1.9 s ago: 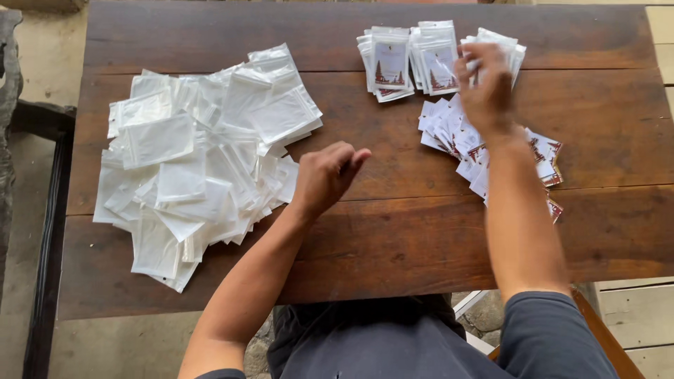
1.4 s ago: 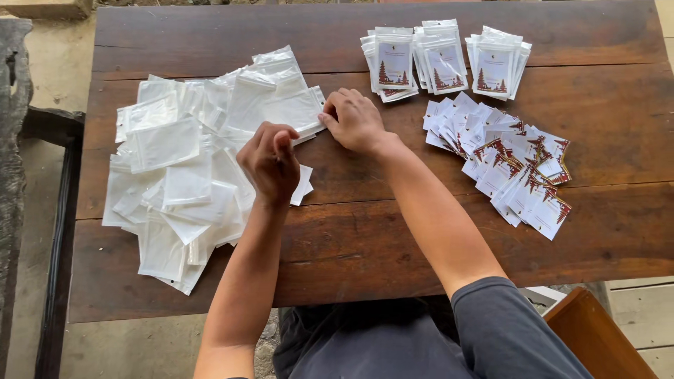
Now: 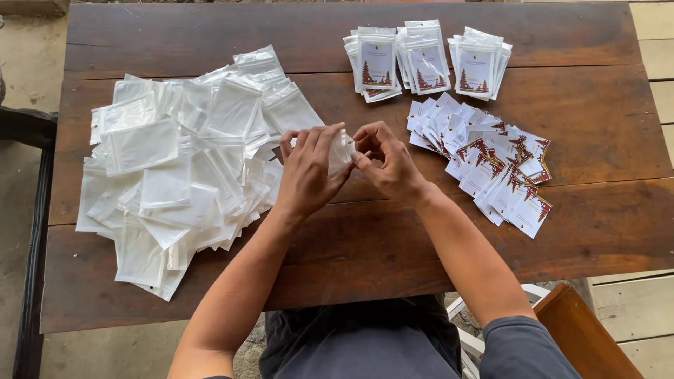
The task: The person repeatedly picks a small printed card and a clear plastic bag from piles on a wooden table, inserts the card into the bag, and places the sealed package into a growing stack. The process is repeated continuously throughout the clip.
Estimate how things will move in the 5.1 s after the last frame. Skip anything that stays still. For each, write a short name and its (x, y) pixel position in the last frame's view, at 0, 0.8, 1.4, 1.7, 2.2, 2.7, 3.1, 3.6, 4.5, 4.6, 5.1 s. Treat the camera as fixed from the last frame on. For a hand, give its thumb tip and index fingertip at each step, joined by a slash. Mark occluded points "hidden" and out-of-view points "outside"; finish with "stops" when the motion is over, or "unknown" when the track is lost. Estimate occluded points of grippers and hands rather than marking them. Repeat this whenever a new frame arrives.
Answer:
clear plastic zip bag: (335, 153) (349, 153) (351, 152) (354, 159) (350, 165) (349, 159) (344, 160) (347, 166) stops
printed card with red temple design: hidden hidden (487, 143) (476, 92) (373, 149) (395, 152) (383, 160) (379, 169) stops
left hand: (352, 168)/(339, 122) (362, 169)/(353, 129) (366, 168)/(353, 131) (371, 176)/(357, 137) (367, 188)/(360, 146) (357, 186)/(355, 141) (351, 184)/(353, 137) (350, 190)/(358, 145) (356, 193)/(364, 141) stops
right hand: (356, 155)/(355, 139) (477, 118)/(467, 111) (487, 136)/(484, 132) (493, 90)/(512, 68) (374, 166)/(385, 112) (384, 168)/(390, 135) (373, 176)/(379, 144) (370, 182)/(371, 151) stops

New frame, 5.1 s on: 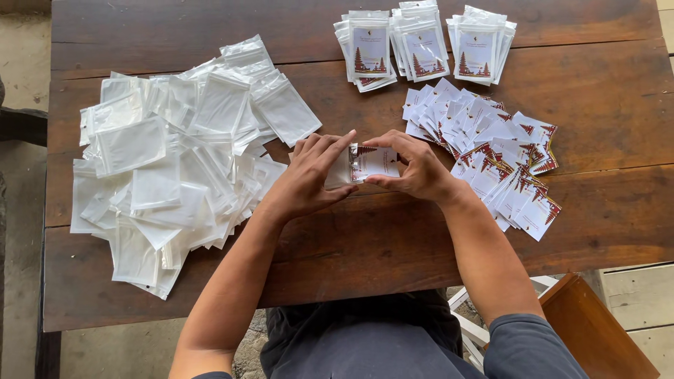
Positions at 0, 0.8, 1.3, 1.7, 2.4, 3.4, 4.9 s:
printed card with red temple design: (375, 164) (373, 166) (377, 173) (379, 173) (377, 168) (349, 145) (345, 156)
left hand: (350, 191)/(354, 134) (351, 190)/(353, 128) (358, 197)/(363, 130) (355, 196)/(360, 143) (359, 194)/(362, 145) (358, 169)/(339, 122) (361, 175)/(350, 127)
right hand: (367, 179)/(365, 142) (361, 179)/(361, 141) (374, 155)/(367, 154) (379, 156)/(371, 155) (376, 152)/(368, 141) (389, 135)/(376, 137) (362, 159)/(356, 147)

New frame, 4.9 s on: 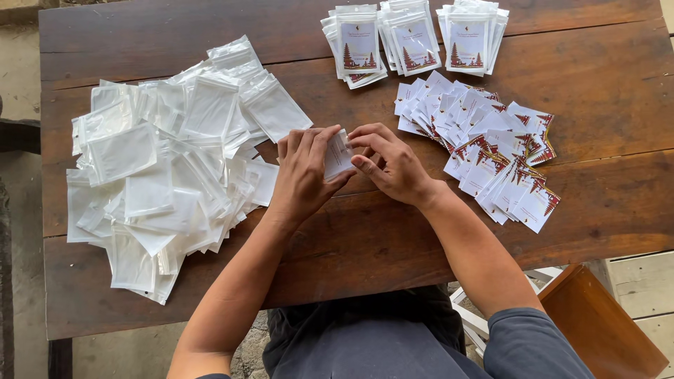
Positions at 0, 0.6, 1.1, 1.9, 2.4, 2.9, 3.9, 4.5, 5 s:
clear plastic zip bag: (332, 156) (338, 159) (349, 174) (347, 177) (353, 174) (364, 184) (518, 13) (471, 33) (471, 33)
printed card with red temple design: (335, 155) (336, 162) (346, 182) (348, 184) (353, 180) (364, 189) (513, 23) (470, 38) (470, 38)
clear plastic zip bag: (276, 108) (276, 108) (276, 108) (276, 108) (276, 108) (276, 108) (276, 108) (276, 108) (307, 107)
left hand: (352, 173)/(338, 126) (352, 173)/(341, 127) (339, 151)/(338, 146) (348, 161)/(345, 153) (336, 154)/(334, 156) (344, 163)/(345, 165) (342, 165)/(331, 164) (229, 136)/(162, 119) (256, 122)/(226, 96)
right hand: (351, 158)/(346, 146) (343, 169)/(341, 154) (356, 154)/(358, 136) (360, 155)/(361, 158) (364, 154)/(363, 153) (357, 162)/(358, 163) (522, 30)/(520, 31) (296, 117)/(303, 95) (321, 124)/(321, 99)

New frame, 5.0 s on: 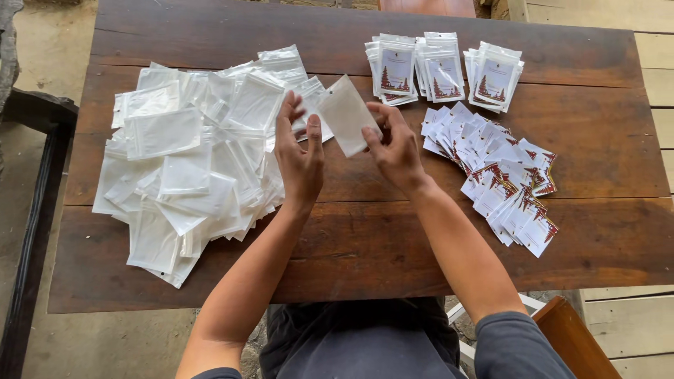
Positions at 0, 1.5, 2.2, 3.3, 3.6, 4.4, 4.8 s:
clear plastic zip bag: (349, 116) (361, 157) (373, 170) (378, 168) (376, 169) (375, 172) (365, 168)
printed card with red temple design: hidden hidden hidden (417, 103) (410, 105) (410, 140) (414, 136)
printed card with red temple design: hidden hidden hidden (447, 95) (445, 91) (436, 108) (436, 108)
left hand: (316, 118)/(291, 92) (388, 175)/(372, 123) (390, 183)/(385, 147) (393, 190)/(389, 146) (393, 191)/(388, 145) (379, 189)/(391, 151) (368, 168)/(389, 139)
right hand: (362, 131)/(365, 109) (375, 188)/(382, 174) (390, 174)/(393, 174) (484, 98)/(490, 97) (408, 128)/(415, 95) (425, 144)/(407, 140) (382, 175)/(403, 127)

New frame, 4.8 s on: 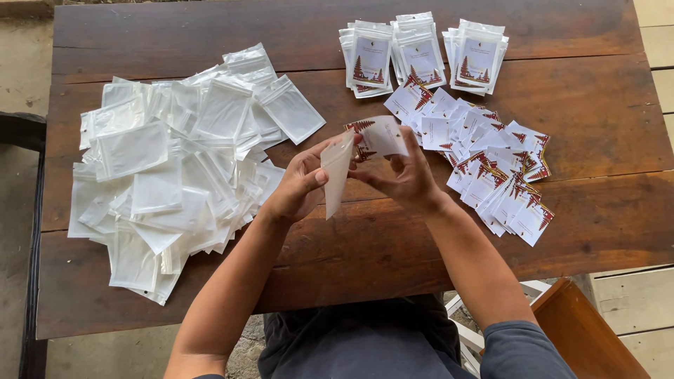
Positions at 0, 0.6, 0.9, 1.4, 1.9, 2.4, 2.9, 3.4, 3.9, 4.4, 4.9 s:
clear plastic zip bag: (336, 172) (349, 175) (336, 167) (346, 173) (329, 160) (327, 156) (352, 177) (346, 166) (343, 162) (344, 165) (345, 170)
printed card with red temple design: (377, 138) (386, 134) (375, 121) (382, 126) (364, 108) (361, 105) (395, 147) (398, 149) (383, 162) (383, 166) (380, 170)
left hand: (332, 175)/(358, 139) (343, 185)/(366, 150) (329, 170)/(355, 133) (338, 176)/(361, 140) (316, 158)/(342, 131) (319, 158)/(339, 128) (369, 202)/(367, 152) (362, 192)/(357, 139) (350, 182)/(351, 135) (350, 185)/(355, 138) (350, 190)/(359, 144)
right hand: (354, 177)/(372, 125) (378, 156)/(375, 142) (374, 158)/(377, 146) (364, 152)/(373, 149) (376, 148)/(375, 155) (515, 99)/(574, 78) (400, 151)/(400, 124) (383, 168)/(388, 126) (375, 176)/(376, 142) (371, 181)/(372, 147) (368, 190)/(364, 143)

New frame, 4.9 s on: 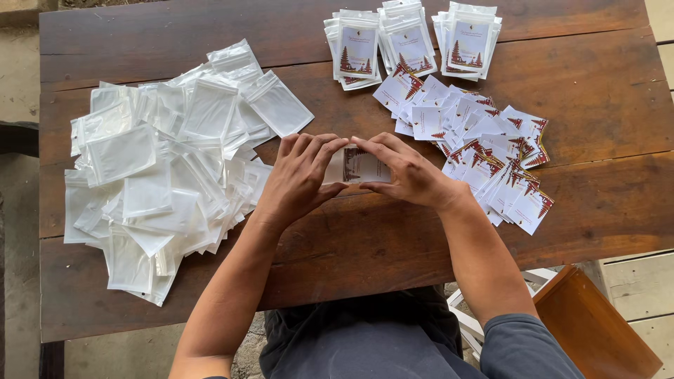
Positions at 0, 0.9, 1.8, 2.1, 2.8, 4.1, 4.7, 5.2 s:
clear plastic zip bag: (334, 166) (322, 159) (337, 159) (340, 161) (351, 179) (354, 181) (356, 172) (366, 187)
printed card with red temple design: (366, 165) (351, 140) (340, 159) (339, 163) (349, 186) (354, 188) (356, 178) (364, 192)
left hand: (340, 185)/(346, 139) (349, 168)/(326, 125) (356, 170)/(336, 129) (356, 171)/(341, 128) (350, 162)/(346, 165) (353, 156)/(353, 155) (338, 147)/(337, 150) (352, 160)/(352, 160)
right hand: (358, 185)/(351, 137) (382, 136)/(374, 127) (356, 162)/(346, 151) (356, 165)/(346, 159) (357, 165)/(358, 162) (352, 156)/(354, 154) (363, 143)/(364, 144) (353, 164)/(353, 161)

